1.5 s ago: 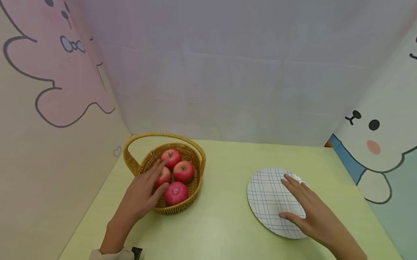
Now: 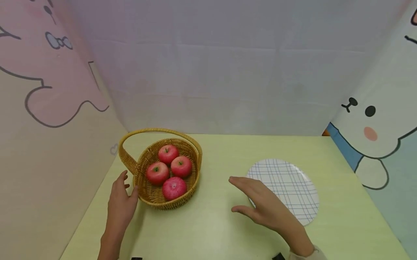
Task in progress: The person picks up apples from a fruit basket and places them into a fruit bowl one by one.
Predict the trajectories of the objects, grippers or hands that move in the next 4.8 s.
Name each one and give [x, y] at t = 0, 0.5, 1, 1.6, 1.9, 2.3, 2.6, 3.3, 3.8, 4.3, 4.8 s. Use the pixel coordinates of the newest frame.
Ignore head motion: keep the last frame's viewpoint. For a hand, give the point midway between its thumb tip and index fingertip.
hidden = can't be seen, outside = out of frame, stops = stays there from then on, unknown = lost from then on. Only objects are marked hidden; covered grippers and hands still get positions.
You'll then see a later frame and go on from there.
right hand: [230, 197] [210, 189] [195, 181] [182, 177] [179, 173] [168, 173] [163, 172] [148, 173] [148, 172] [151, 170] [152, 170]

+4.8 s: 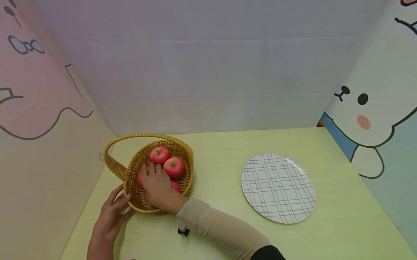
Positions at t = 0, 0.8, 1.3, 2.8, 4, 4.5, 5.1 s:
red apple: [143, 179] [144, 175] [147, 177] [190, 180] [249, 162] [266, 162] [276, 164]
right hand: [144, 176] [142, 175] [144, 178] [187, 184] [247, 163] [265, 161] [275, 161]

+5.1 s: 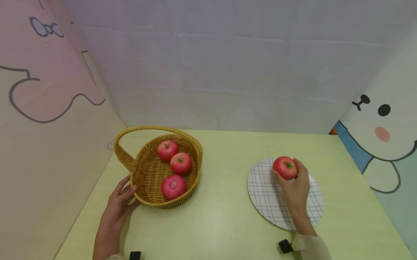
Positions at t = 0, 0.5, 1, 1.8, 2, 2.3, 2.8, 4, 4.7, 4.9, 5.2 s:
right hand: [284, 165] [284, 166] [283, 167] [286, 164] [285, 162] [282, 160] [267, 166] [224, 184] [196, 176] [190, 174] [182, 172]

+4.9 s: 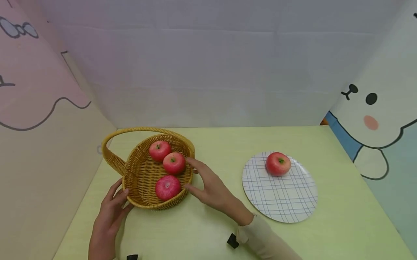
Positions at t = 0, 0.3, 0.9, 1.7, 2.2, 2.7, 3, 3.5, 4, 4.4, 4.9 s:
red apple: [174, 163] [174, 163] [174, 163] [171, 162] [171, 162] [170, 162] [168, 161] [167, 160] [167, 161] [168, 164] [171, 173]
right hand: [183, 175] [175, 172] [169, 165] [170, 159] [170, 159] [168, 161] [166, 160] [164, 158] [163, 157] [162, 162] [167, 173]

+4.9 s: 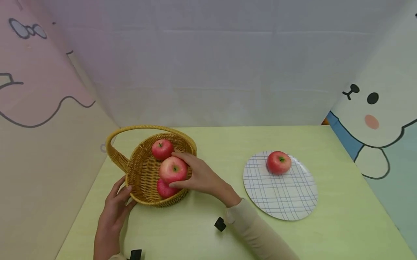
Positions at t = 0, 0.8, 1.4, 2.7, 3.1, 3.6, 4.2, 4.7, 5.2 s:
red apple: [173, 170] [192, 179] [218, 173] [285, 174] [303, 179] [305, 182] [304, 184] [302, 182] [299, 181]
right hand: [169, 170] [189, 181] [215, 174] [286, 173] [304, 175] [306, 178] [305, 179] [302, 176] [301, 175]

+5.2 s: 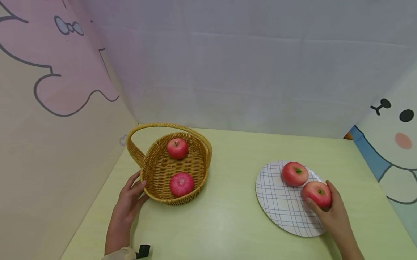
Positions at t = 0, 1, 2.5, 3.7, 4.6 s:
right hand: [317, 188] [322, 188] [267, 177] [210, 179] [180, 180]

